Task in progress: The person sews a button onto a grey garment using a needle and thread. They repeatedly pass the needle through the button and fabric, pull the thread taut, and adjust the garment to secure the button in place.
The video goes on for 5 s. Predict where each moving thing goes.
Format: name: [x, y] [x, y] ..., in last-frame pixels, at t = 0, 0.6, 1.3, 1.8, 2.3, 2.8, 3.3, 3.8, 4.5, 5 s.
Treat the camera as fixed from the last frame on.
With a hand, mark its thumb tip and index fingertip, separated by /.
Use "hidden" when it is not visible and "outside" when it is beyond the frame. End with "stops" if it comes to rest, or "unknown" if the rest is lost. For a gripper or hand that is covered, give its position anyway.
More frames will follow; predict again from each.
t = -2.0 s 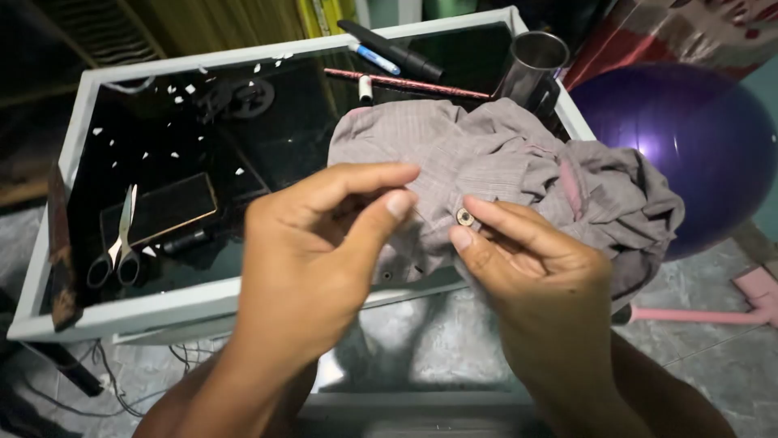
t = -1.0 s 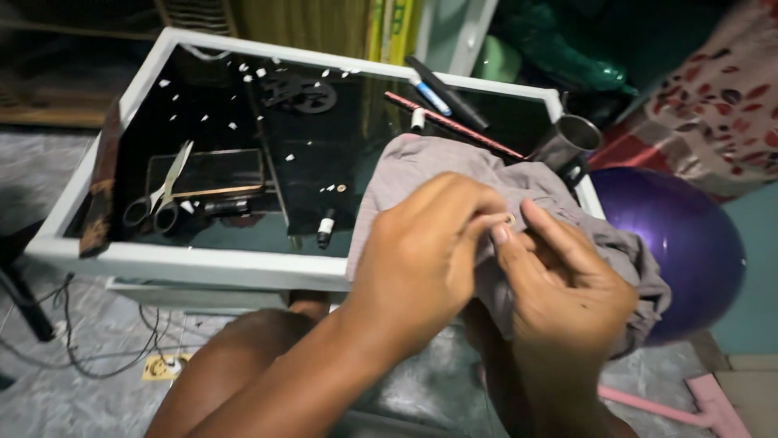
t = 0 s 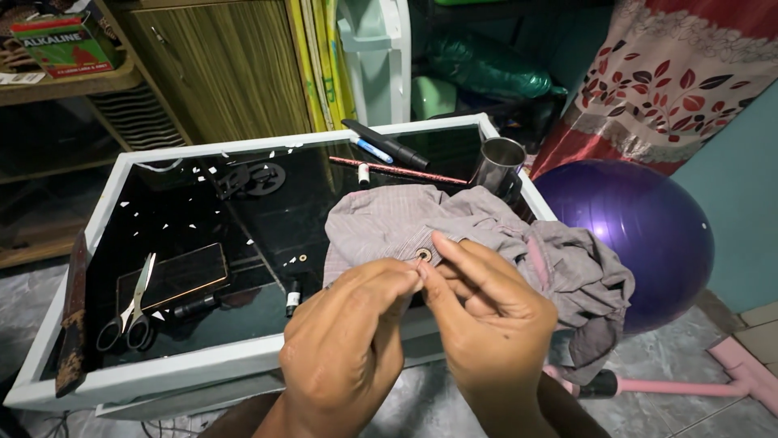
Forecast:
grey garment: [486, 246] [472, 250] [467, 251] [468, 250] [461, 254] [470, 256] [473, 256] [475, 259] [470, 255] [477, 261]
sewing needle with thread: [419, 264] hidden hidden hidden [401, 274] hidden hidden hidden hidden [319, 265]
left hand: [406, 276]/[406, 269] [395, 306]/[406, 280] [408, 305]/[410, 270] [382, 296]/[381, 261] [366, 275]/[358, 289] [383, 263]/[377, 263] [381, 274]/[375, 287] [387, 286]/[380, 293] [406, 302]/[420, 292] [316, 267]/[323, 272]
right hand: [426, 277]/[439, 234] [433, 278]/[448, 239] [438, 293]/[440, 252] [446, 283]/[443, 258] [476, 272]/[450, 294] [436, 296]/[443, 303] [422, 311]/[411, 285] [419, 310]/[406, 304] [450, 288]/[442, 275] [438, 300]/[421, 282]

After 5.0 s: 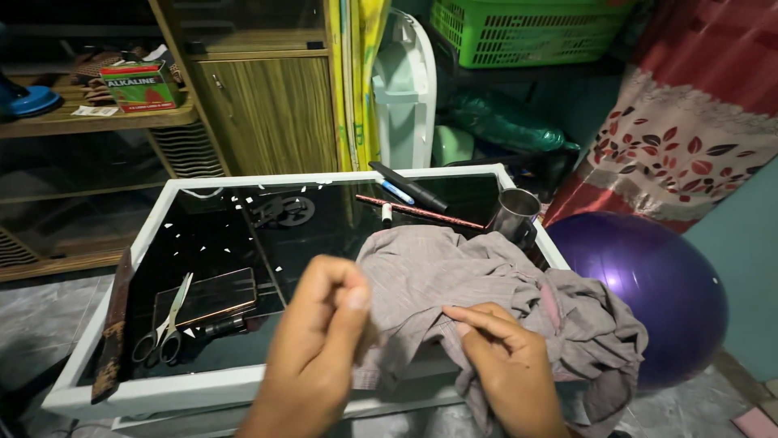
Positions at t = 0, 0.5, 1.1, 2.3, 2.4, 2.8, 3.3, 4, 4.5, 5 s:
sewing needle with thread: [362, 292] [136, 302] hidden [420, 304] [437, 319] [460, 330] [463, 331] [465, 337] hidden hidden
left hand: [360, 293]/[365, 299] [140, 305]/[140, 314] [99, 351]/[74, 338] [400, 307]/[412, 302] [416, 312]/[431, 318] [450, 337]/[454, 324] [455, 339]/[463, 325] [458, 346]/[461, 343] [473, 358]/[476, 356] [467, 348]/[468, 349]
right hand: [460, 333]/[445, 315] [481, 330]/[481, 306] [503, 330]/[501, 307] [478, 337]/[463, 324] [480, 336]/[465, 322] [481, 337]/[475, 322] [482, 335]/[477, 322] [483, 338]/[486, 323] [487, 365]/[487, 366] [483, 345]/[492, 337]

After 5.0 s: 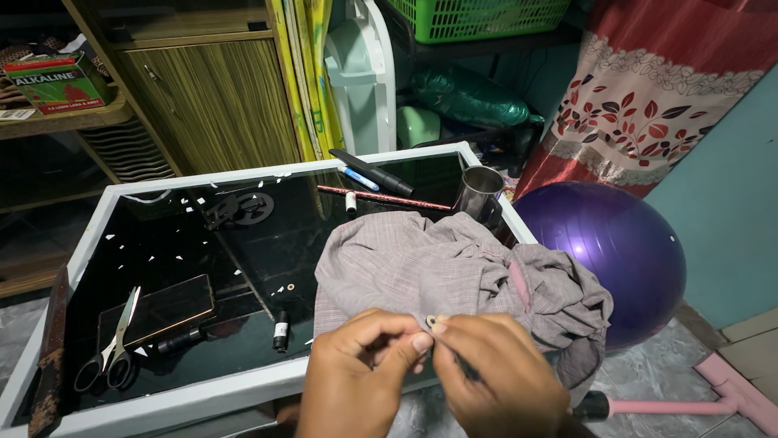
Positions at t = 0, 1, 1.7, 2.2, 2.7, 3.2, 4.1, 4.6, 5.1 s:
grey garment: [459, 282] [445, 284] [447, 290] [449, 289] [451, 290] [447, 292] [447, 293] [444, 292] [447, 287]
sewing needle with thread: hidden [394, 341] [317, 327] [194, 315] hidden hidden hidden hidden [249, 262]
small cream button: [432, 321] hidden [416, 320] [447, 296] [448, 299] [449, 302] [448, 304] [440, 311] [435, 307]
left hand: [424, 340]/[426, 341] [395, 326]/[393, 336] [316, 332]/[306, 328] [213, 302]/[219, 332] outside outside outside outside [249, 265]/[249, 264]
right hand: [439, 337]/[446, 328] [412, 349]/[404, 342] [438, 335]/[433, 318] [444, 318]/[458, 287] [444, 318]/[457, 290] [442, 317]/[454, 285] [447, 322]/[456, 286] [448, 321]/[448, 292] [438, 322]/[432, 295]

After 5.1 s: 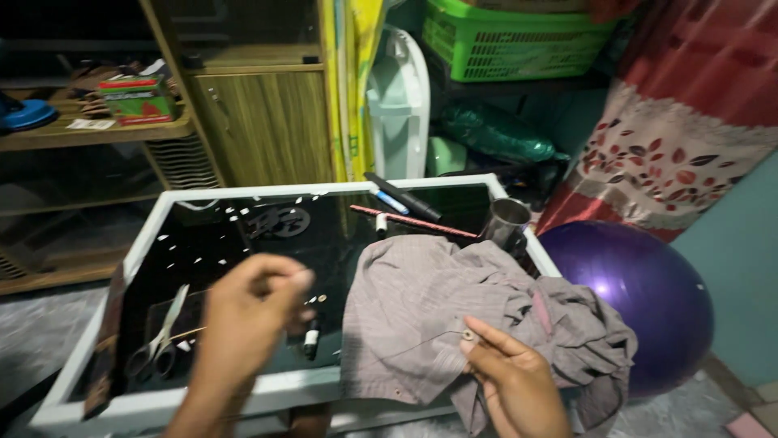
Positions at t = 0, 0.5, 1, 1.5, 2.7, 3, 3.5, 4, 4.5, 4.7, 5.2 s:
grey garment: [480, 316] [508, 312] [503, 307] [500, 310] [500, 310] [501, 312] [503, 317] [485, 312] [490, 311] [483, 309] [493, 313]
sewing needle with thread: [306, 275] [411, 293] [456, 330] [470, 346] [475, 350] [474, 350] hidden hidden hidden [431, 331] hidden
small cream button: [468, 335] [466, 346] [464, 341] [467, 342] [467, 343] [468, 344] [464, 338] [443, 338] hidden hidden hidden
left hand: [307, 278]/[306, 277] [402, 298]/[415, 283] [440, 328]/[443, 318] [457, 373]/[465, 360] [473, 379]/[474, 356] [472, 378]/[475, 355] [479, 403]/[427, 350] [421, 358]/[418, 350] [413, 330]/[410, 331] [417, 345]/[411, 328] [385, 310]/[386, 279]
right hand: [471, 350]/[464, 323] [462, 368]/[468, 332] [462, 365]/[470, 323] [466, 359]/[478, 324] [467, 364]/[480, 329] [469, 361]/[482, 326] [463, 360]/[475, 321] [486, 341]/[476, 334] [416, 384]/[448, 344] [444, 354]/[455, 329] [453, 361]/[450, 340]

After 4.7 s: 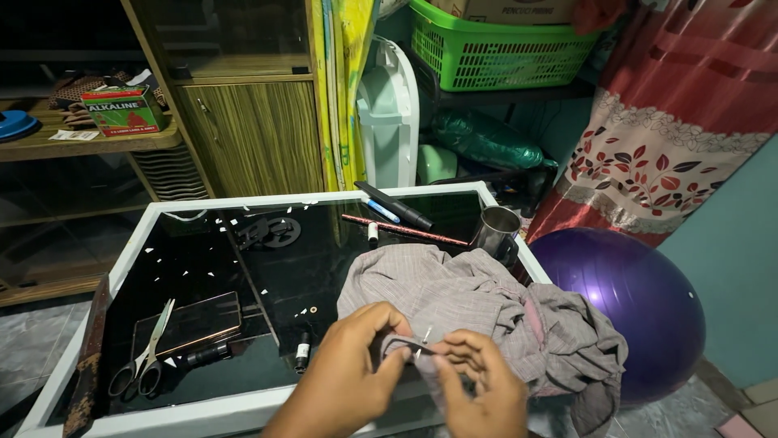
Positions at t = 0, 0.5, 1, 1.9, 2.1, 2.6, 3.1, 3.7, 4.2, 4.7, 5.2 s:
sewing needle with thread: [424, 339] hidden hidden [287, 315] [240, 312] [181, 307] [157, 314] [115, 327] [94, 347] [70, 354] [58, 361]
small cream button: hidden hidden hidden [448, 372] [447, 376] [454, 376] [459, 376] [465, 374] [469, 374] stops
left hand: [410, 355]/[403, 338] [377, 319]/[378, 288] [436, 359]/[439, 353] [294, 319]/[286, 322] [242, 308]/[235, 326] [185, 307]/[181, 324] [156, 318]/[153, 330] [116, 333]/[107, 340] [94, 347]/[83, 349] [67, 353]/[59, 357] [59, 362]/[58, 370]
right hand: [438, 362]/[449, 336] [446, 369]/[443, 348] [450, 370]/[440, 350] [455, 380]/[461, 377] [456, 390]/[462, 387] [461, 396]/[466, 389] [463, 390]/[471, 391] [470, 389]/[477, 387] [473, 389]/[480, 387] [475, 391]/[484, 388] [476, 399]/[485, 391]

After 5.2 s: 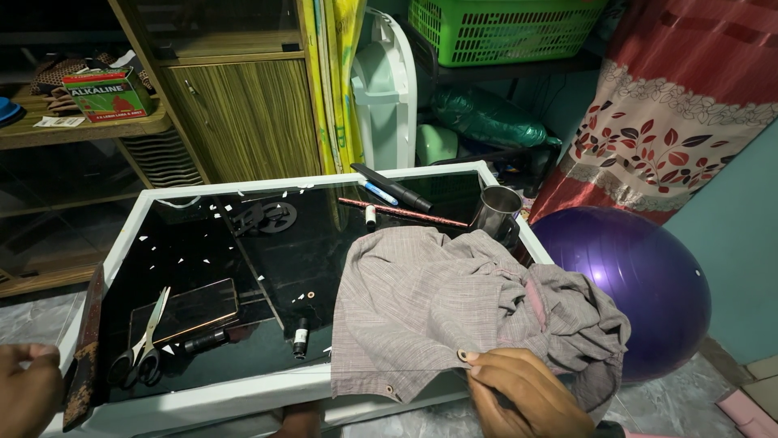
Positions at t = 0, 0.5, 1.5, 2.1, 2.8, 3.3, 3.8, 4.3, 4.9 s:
grey garment: [474, 307] [472, 307] [472, 306] [468, 297] [464, 301] [468, 299] [466, 300] [465, 303] [458, 299]
sewing needle with thread: [51, 348] hidden hidden hidden hidden [416, 366] [426, 360] stops
left hand: [51, 349]/[52, 357] [41, 358]/[35, 367] [65, 347]/[63, 351] [440, 383]/[434, 375] [384, 352]/[384, 355] [408, 371]/[413, 363] [418, 373]/[415, 369] [416, 374]/[418, 371] [420, 373]/[423, 375]
right hand: [468, 377]/[476, 369] [465, 374]/[471, 370] [467, 359]/[475, 356] [453, 339]/[455, 322] [441, 378]/[428, 360] [449, 363]/[438, 351] [452, 359]/[444, 349] stops

